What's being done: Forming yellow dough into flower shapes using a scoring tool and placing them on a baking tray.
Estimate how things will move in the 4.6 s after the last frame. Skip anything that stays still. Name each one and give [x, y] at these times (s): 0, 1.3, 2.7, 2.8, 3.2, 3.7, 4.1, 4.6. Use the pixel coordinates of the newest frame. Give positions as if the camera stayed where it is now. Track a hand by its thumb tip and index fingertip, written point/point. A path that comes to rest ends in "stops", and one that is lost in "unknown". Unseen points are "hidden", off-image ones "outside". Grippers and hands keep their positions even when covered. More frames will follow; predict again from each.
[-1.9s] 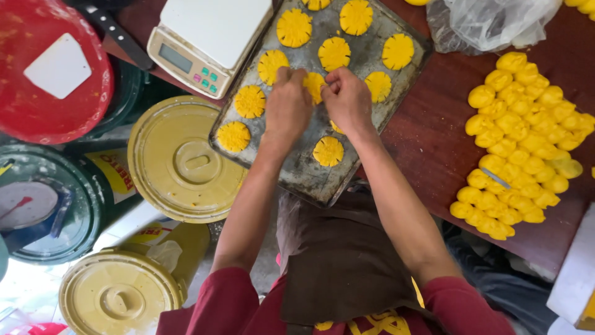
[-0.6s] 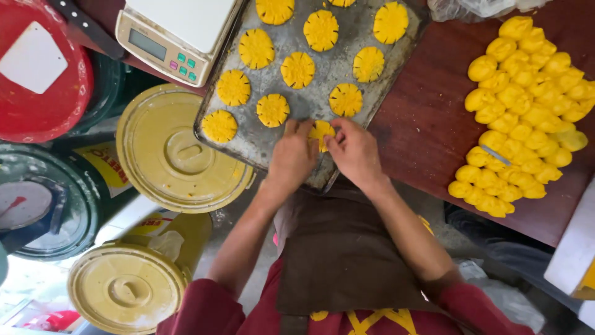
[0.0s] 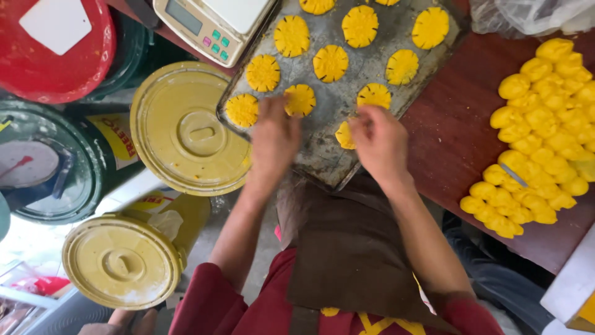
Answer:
yellow dough flower: [331, 63] [319, 62] [360, 75] stops
left hand: [301, 117]/[294, 96] [236, 64]/[238, 47] [217, 110]/[215, 97] [215, 109]/[212, 95] [240, 123]/[217, 98] [248, 146]/[236, 138] [258, 139]/[254, 140] [327, 113]/[317, 114]
right hand: [351, 121]/[358, 110] [312, 56]/[317, 49] [242, 112]/[244, 99] [243, 111]/[245, 97] [348, 114]/[351, 99] [282, 177]/[284, 147] [314, 174]/[319, 148] [437, 206]/[446, 184]

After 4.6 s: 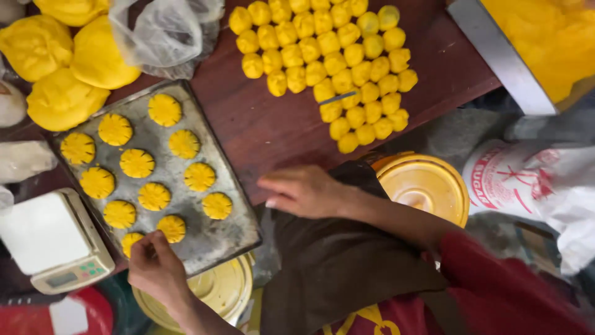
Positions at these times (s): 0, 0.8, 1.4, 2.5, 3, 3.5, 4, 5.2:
yellow dough ball: [277, 83] [302, 100] [303, 126] [300, 132] [297, 134] [303, 124] [296, 129] [322, 127]
thin metal scoring blade: [337, 98] [337, 98] [337, 98] [337, 98] [337, 98] [337, 98] [337, 98] [363, 93]
left hand: [161, 232]/[163, 236] [305, 105]/[304, 88] [295, 133]/[295, 122] [291, 136]/[293, 126] [287, 133]/[287, 128] [293, 130]/[294, 122] [289, 134]/[288, 129] [324, 130]/[321, 117]
right hand: [276, 206]/[267, 184] [367, 134]/[367, 119] [304, 131]/[299, 119] [303, 133]/[301, 127] [302, 130]/[301, 127] [303, 129]/[301, 120] [300, 120]/[301, 116] [378, 99]/[374, 86]

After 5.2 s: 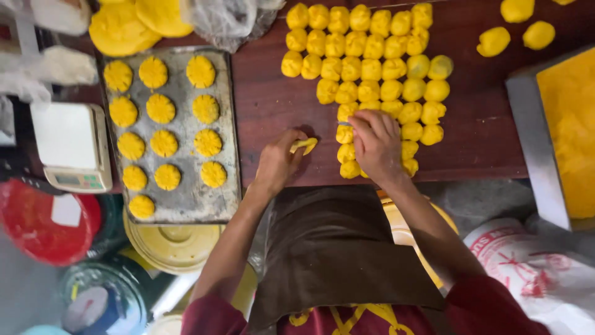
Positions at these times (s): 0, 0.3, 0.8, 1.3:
yellow dough ball: [304, 145] [297, 140] [290, 139] [296, 144]
thin metal scoring blade: [346, 123] [342, 133] [333, 129] [354, 130]
left hand: [300, 150]/[300, 138] [300, 166]/[299, 143] [295, 157]/[290, 138] [295, 144]/[293, 133]
right hand: [354, 133]/[351, 121] [353, 139]/[347, 129] [350, 137]/[338, 126] [351, 134]/[350, 129]

